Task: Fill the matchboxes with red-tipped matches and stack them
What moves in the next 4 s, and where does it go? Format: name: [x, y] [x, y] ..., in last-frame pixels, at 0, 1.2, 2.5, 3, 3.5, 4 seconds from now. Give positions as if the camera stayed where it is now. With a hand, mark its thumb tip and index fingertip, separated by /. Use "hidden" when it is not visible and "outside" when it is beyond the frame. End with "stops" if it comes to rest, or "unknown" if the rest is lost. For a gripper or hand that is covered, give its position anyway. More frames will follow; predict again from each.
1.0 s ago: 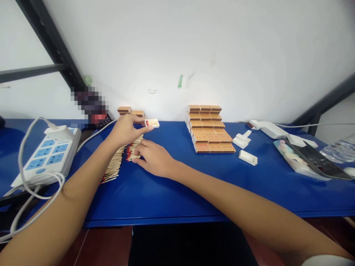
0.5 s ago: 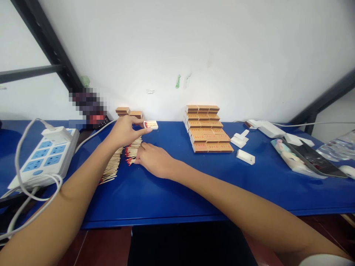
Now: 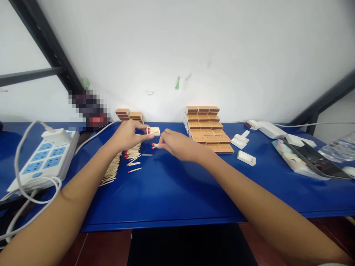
white matchbox tray with matches: [154, 132] [162, 138] [161, 136] [162, 137] [163, 138] [154, 127]
bunch of red-tipped matches: [156, 146] [161, 136] [160, 135] [161, 135] [161, 136] hidden
left hand: [155, 136]/[149, 136] [162, 143]/[161, 140] [162, 142]/[161, 139] [163, 143]/[161, 139] [163, 143]/[163, 140] [156, 131]/[153, 129]
right hand: [158, 145]/[162, 148] [166, 136]/[167, 135] [164, 136]/[165, 138] [163, 136]/[168, 138] [165, 135]/[168, 137] [149, 154]/[151, 153]

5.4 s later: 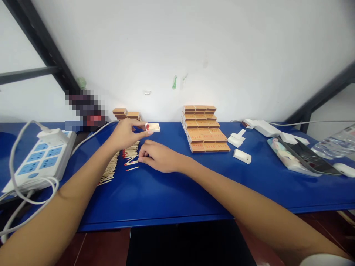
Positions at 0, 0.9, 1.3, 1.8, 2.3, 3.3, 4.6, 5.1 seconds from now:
white matchbox tray with matches: [153, 127] [152, 127] [153, 127] [152, 128] [154, 132] [158, 136] stops
bunch of red-tipped matches: [132, 164] [133, 167] [131, 169] [132, 168] [158, 130] [158, 134] stops
left hand: [154, 132]/[152, 129] [154, 131]/[151, 130] [154, 132]/[152, 130] [154, 133]/[151, 130] [155, 138]/[152, 133] [158, 141]/[156, 137] [159, 141]/[157, 138] [160, 144]/[158, 141]
right hand: [140, 159]/[141, 163] [132, 160]/[136, 166] [134, 167]/[136, 168] [140, 165]/[139, 165] [164, 129]/[165, 132] [162, 132]/[162, 134] [159, 135]/[160, 137] [157, 136]/[152, 141]

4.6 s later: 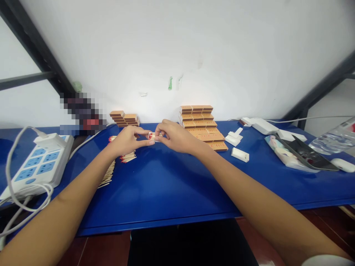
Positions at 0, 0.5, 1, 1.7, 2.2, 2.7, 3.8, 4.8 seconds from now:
right hand: [156, 136]/[158, 138] [154, 138]/[149, 143] [163, 136]/[163, 138] [161, 135]/[163, 137] [158, 136]/[159, 139] [161, 136]/[152, 139] [161, 138]/[162, 139] [161, 137]/[162, 139]

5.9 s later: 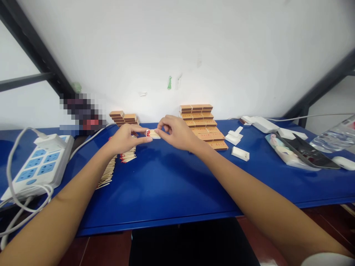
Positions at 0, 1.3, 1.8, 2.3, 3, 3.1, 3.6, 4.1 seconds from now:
white matchbox tray with matches: [153, 134] [174, 158] [175, 155] [179, 138] [179, 142] [178, 141] [178, 138] [170, 133]
orange matchbox sleeve: [130, 116] [130, 116] [140, 121] [152, 126] [166, 141] [165, 140] [169, 138] [170, 133]
left hand: [154, 139]/[151, 137] [152, 132]/[149, 126] unknown
right hand: [157, 131]/[161, 134] [178, 153]/[176, 145] [175, 162]/[177, 155] [178, 144]/[180, 139] [177, 150]/[179, 142] [177, 150]/[178, 141] [176, 144]/[177, 135] [171, 144]/[167, 126]

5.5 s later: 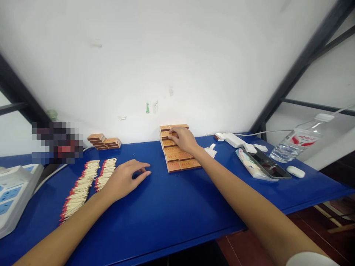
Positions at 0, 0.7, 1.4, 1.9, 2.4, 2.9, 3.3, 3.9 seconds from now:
white matchbox tray with dark mark: [215, 170] [215, 170] [215, 170] [175, 172] [123, 160] [114, 155] [117, 157] [125, 162]
bunch of red-tipped matches: hidden hidden hidden hidden [104, 187] [104, 187] [106, 189] [130, 173]
left hand: [150, 171]/[151, 167] [165, 136]/[156, 144] [161, 150]/[152, 145] [144, 173]/[142, 162] [122, 166]/[120, 158] [110, 160]/[109, 152] [114, 162]/[112, 156] [124, 168]/[122, 160]
right hand: [170, 136]/[169, 135] [190, 130]/[192, 134] [202, 154]/[207, 155] [176, 177]/[178, 171] [125, 163]/[124, 153] [108, 190]/[111, 185] [109, 189]/[114, 187] [135, 171]/[139, 173]

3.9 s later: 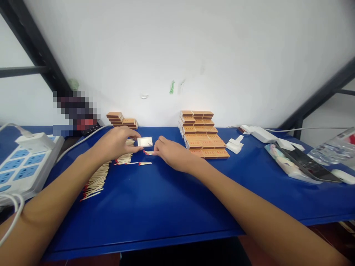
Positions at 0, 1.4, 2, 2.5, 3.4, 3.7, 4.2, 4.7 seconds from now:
white matchbox tray with dark mark: [145, 142] [151, 148] [154, 148] [149, 138] [151, 145] [153, 146] [148, 140] [154, 147]
single red-tipped match: hidden hidden hidden [153, 152] [155, 145] [153, 147] hidden hidden
few red-tipped matches: [145, 163] [145, 163] [145, 163] [145, 163] [145, 163] [145, 163] [145, 163] [155, 145]
left hand: [143, 147]/[141, 140] [151, 153]/[149, 147] [152, 153]/[151, 146] [147, 143]/[144, 136] [149, 149]/[147, 142] [153, 150]/[150, 144] [144, 144]/[144, 139] [153, 150]/[150, 145]
right hand: [155, 152]/[157, 154] [157, 146]/[157, 149] [155, 143]/[156, 149] [164, 146]/[166, 148] [158, 142]/[159, 142] [155, 145]/[155, 147] [147, 161]/[150, 164] [157, 143]/[158, 142]

